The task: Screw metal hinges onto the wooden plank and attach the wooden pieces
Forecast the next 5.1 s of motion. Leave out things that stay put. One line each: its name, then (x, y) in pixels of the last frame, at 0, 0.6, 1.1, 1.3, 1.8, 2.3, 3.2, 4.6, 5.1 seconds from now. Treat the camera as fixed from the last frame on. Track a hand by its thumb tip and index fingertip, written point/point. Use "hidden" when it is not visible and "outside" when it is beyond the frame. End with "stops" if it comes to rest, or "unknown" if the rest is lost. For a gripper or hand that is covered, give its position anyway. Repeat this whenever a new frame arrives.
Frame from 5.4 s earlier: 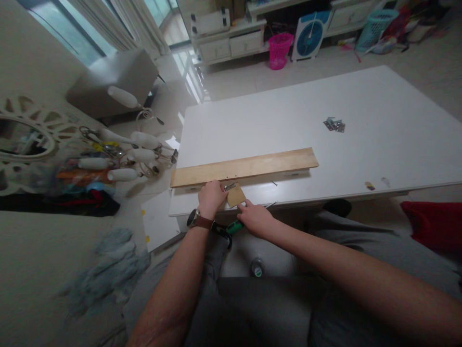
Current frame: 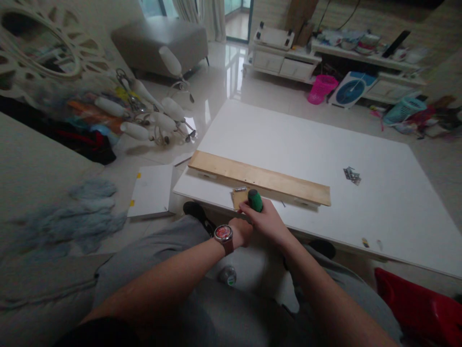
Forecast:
green-handled screwdriver: (255, 202) (286, 190) (277, 207) (278, 207) (279, 207) (287, 201) (277, 212) (298, 184) (300, 173)
small wooden square with metal hinge: (240, 197) (240, 197) (240, 197) (240, 197) (240, 197) (240, 197) (243, 199) (256, 209) (257, 209)
left hand: (246, 244)/(248, 236) (245, 242)/(246, 235) (247, 241)/(246, 234) (247, 241)/(246, 234) (247, 240)/(246, 232) (249, 235)/(244, 225) (240, 192)/(236, 197) (254, 198)/(250, 203) (254, 201)/(246, 200)
right hand: (239, 205)/(240, 212) (277, 191)/(277, 194) (273, 212)/(275, 211) (274, 211)/(277, 210) (278, 212)/(281, 210) (282, 205)/(285, 205) (277, 217)/(274, 213) (286, 184)/(288, 185) (295, 170)/(296, 167)

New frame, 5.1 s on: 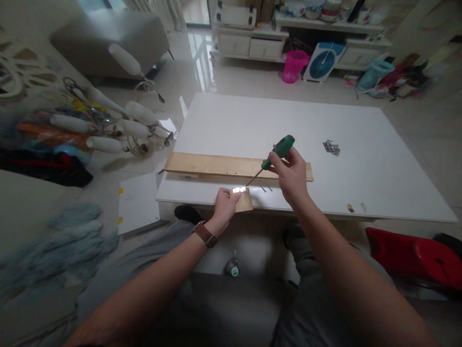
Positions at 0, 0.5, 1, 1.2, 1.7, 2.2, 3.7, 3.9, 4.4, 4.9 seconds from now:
green-handled screwdriver: (274, 155) (265, 160) (264, 160) (263, 161) (259, 164) (280, 164) (254, 186) (255, 185) (265, 178) (264, 179)
small wooden square with metal hinge: (243, 200) (244, 200) (244, 199) (243, 199) (241, 200) (241, 195) (236, 186) (236, 185) (244, 172) (244, 173)
left hand: (240, 192)/(232, 192) (243, 192)/(239, 189) (243, 192)/(239, 188) (242, 192)/(238, 187) (240, 193)/(238, 192) (243, 197)/(235, 183) (244, 196)/(238, 179) (240, 194)/(236, 173) (229, 174)/(224, 172) (240, 181)/(238, 179)
right hand: (268, 152)/(271, 149) (258, 159)/(262, 153) (258, 160)/(262, 158) (256, 161)/(261, 159) (250, 166)/(255, 164) (268, 168)/(270, 161) (241, 191)/(243, 187) (242, 191)/(247, 191) (247, 179)/(255, 178) (247, 178)/(255, 177)

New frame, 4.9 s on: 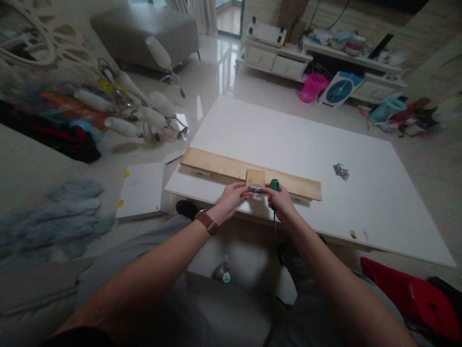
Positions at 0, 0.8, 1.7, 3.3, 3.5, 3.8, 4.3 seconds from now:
green-handled screwdriver: (274, 190) (286, 187) (323, 173) (291, 162) (287, 164) stops
left hand: (251, 188)/(249, 185) (245, 188)/(240, 184) (245, 176)/(251, 169) (247, 181)/(257, 179) unknown
right hand: (259, 186)/(265, 186) (275, 188)/(281, 183) (321, 170)/(331, 167) (285, 164)/(298, 156) (282, 166)/(295, 157) stops

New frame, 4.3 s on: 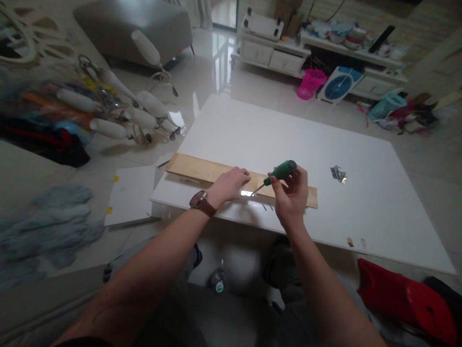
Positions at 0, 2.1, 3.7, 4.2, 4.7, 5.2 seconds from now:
dark metal screw: (263, 206) (253, 194) stops
right hand: (271, 177)/(284, 166) (263, 179)/(281, 162) (262, 179)/(282, 162) (261, 179)/(283, 163) (263, 178)/(283, 162) (265, 177)/(285, 163)

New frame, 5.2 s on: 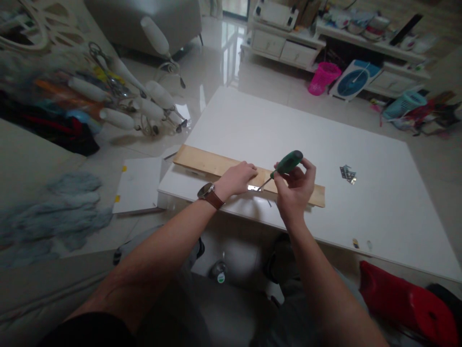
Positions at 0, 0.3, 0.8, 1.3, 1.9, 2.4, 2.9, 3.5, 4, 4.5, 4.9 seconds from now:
green-handled screwdriver: (284, 166) (282, 166) (292, 180) (291, 177) (284, 167) stops
left hand: (248, 182)/(253, 184) (248, 182)/(254, 183) (250, 181)/(254, 183) (249, 181)/(253, 183) (248, 181)/(253, 183) (248, 180)/(252, 183) (248, 181)/(253, 182) (249, 180)/(254, 182) (259, 188)/(267, 185) unknown

